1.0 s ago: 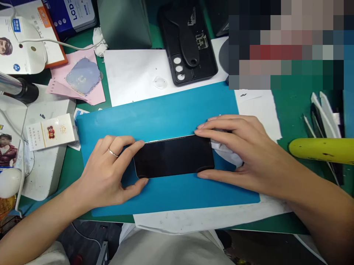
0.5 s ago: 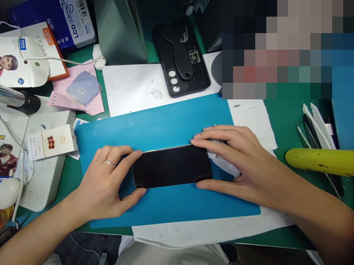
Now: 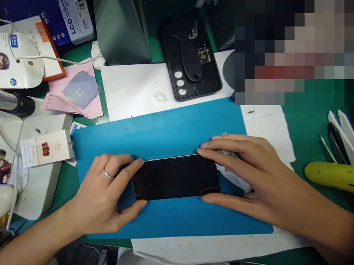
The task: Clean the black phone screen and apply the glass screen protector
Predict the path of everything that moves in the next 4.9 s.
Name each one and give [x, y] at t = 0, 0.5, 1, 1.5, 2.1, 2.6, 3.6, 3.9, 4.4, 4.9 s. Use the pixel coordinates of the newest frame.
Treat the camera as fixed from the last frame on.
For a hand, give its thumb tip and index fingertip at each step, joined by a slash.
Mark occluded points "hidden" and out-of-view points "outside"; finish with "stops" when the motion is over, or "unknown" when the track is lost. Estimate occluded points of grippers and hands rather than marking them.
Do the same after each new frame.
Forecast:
white cleaning wipe: [232, 172] [232, 172] [232, 172] [232, 172] [232, 172] [232, 172] [221, 171] [204, 196] [184, 185] [184, 187]
left hand: [141, 194]/[142, 163] [140, 192]/[143, 161] [139, 190]/[145, 161] [138, 186]/[150, 159] [138, 186]/[151, 159] [144, 198]/[146, 162] [143, 199]/[136, 162] stops
right hand: [203, 190]/[193, 153] [202, 194]/[195, 153] [205, 199]/[194, 152] [209, 204]/[197, 150] [203, 197]/[200, 151] [239, 168]/[238, 162] [226, 176]/[229, 183] [218, 206]/[208, 204] [188, 207]/[174, 192] [194, 206]/[168, 189]

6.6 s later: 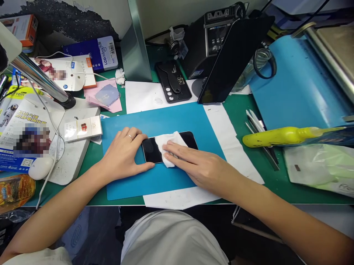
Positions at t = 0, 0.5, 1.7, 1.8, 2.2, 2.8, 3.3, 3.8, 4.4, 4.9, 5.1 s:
white cleaning wipe: [170, 148] [168, 150] [166, 151] [165, 151] [161, 149] [151, 142] [187, 137] [200, 149] [194, 136] [190, 134] [179, 135]
left hand: [153, 164]/[147, 141] [153, 164]/[147, 140] [154, 166]/[148, 141] [154, 166]/[147, 141] [156, 167]/[148, 142] [154, 166]/[146, 141] [153, 162]/[146, 138] [153, 162]/[146, 138] [152, 162]/[146, 137] [156, 165]/[146, 138] [148, 155]/[145, 136]
right hand: [184, 160]/[164, 155] [182, 162]/[163, 156] [171, 164]/[156, 155] [171, 163]/[156, 155] [166, 158]/[151, 153] [157, 153]/[144, 146] [200, 146]/[180, 134] [212, 163]/[192, 151] [208, 144]/[190, 134] [201, 145]/[185, 133] [183, 146]/[168, 135]

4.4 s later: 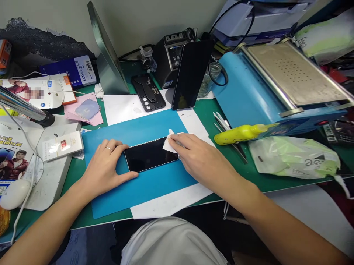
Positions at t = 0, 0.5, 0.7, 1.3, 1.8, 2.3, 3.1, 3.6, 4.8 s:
white cleaning wipe: [172, 143] [168, 141] [158, 143] [160, 159] [173, 159] [154, 155] [158, 146] [154, 153] [159, 158]
left hand: [137, 172]/[129, 148] [141, 176]/[129, 149] [126, 169]/[128, 147] [118, 162]/[128, 147] [122, 167]/[132, 150] [120, 161]/[131, 148] stops
right hand: [184, 149]/[169, 141] [179, 150]/[165, 141] [163, 154]/[149, 144] [171, 169]/[150, 162] [182, 174]/[162, 162] [167, 163]/[147, 163] [167, 154]/[154, 156] [149, 157]/[156, 155] [151, 159]/[159, 159]

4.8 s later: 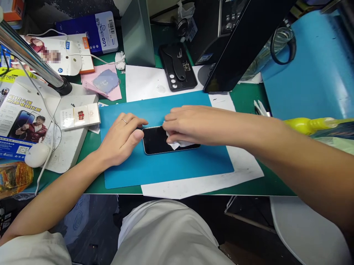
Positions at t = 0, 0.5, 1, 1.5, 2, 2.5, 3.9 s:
white cleaning wipe: [178, 141] [177, 140] [173, 145] [173, 152] [186, 132] [170, 137] [158, 139]
left hand: [143, 132]/[149, 127] [143, 132]/[149, 127] [142, 130]/[149, 127] [142, 131]/[149, 126] [142, 132]/[148, 122] [152, 137]/[151, 125] [170, 175]/[166, 143]
right hand: [168, 141]/[176, 142] [168, 140]/[176, 142] [165, 141]/[172, 143] [166, 143]/[172, 146] [189, 129]/[180, 130] [180, 145]/[168, 147] [200, 109]/[181, 110]

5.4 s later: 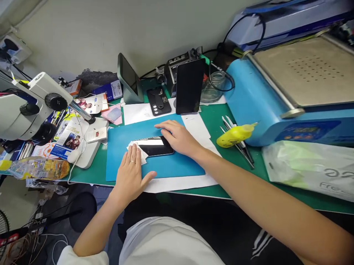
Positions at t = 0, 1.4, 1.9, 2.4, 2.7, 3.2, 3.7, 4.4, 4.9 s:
white cleaning wipe: [137, 152] [142, 150] [167, 146] [157, 146] [139, 155] [137, 155] [136, 157] [138, 156] [141, 154]
left hand: [155, 171]/[140, 147] [167, 166]/[145, 144] [195, 170]/[169, 141] [180, 166]/[160, 141] [161, 174]/[142, 150] [154, 166]/[139, 149] [154, 163]/[137, 148] [163, 170]/[140, 147] [170, 171]/[147, 148]
right hand: [162, 129]/[153, 128] [165, 125]/[158, 126] [171, 122]/[159, 125] [169, 124]/[157, 127] [166, 127]/[156, 129] [164, 130]/[156, 132] stops

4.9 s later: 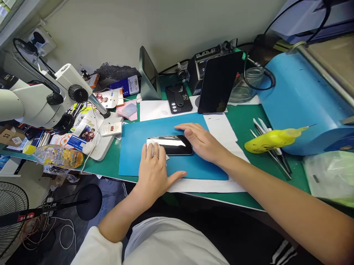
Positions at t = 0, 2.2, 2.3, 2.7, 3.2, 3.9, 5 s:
white cleaning wipe: [157, 150] [158, 149] [158, 150] [157, 152] [157, 152] [164, 149] [167, 142]
left hand: [188, 170]/[163, 145] [169, 160]/[158, 143] [168, 161]/[157, 144] [167, 164]/[160, 149] [162, 161]/[162, 150] [159, 144]/[159, 142] [166, 146]/[160, 144]

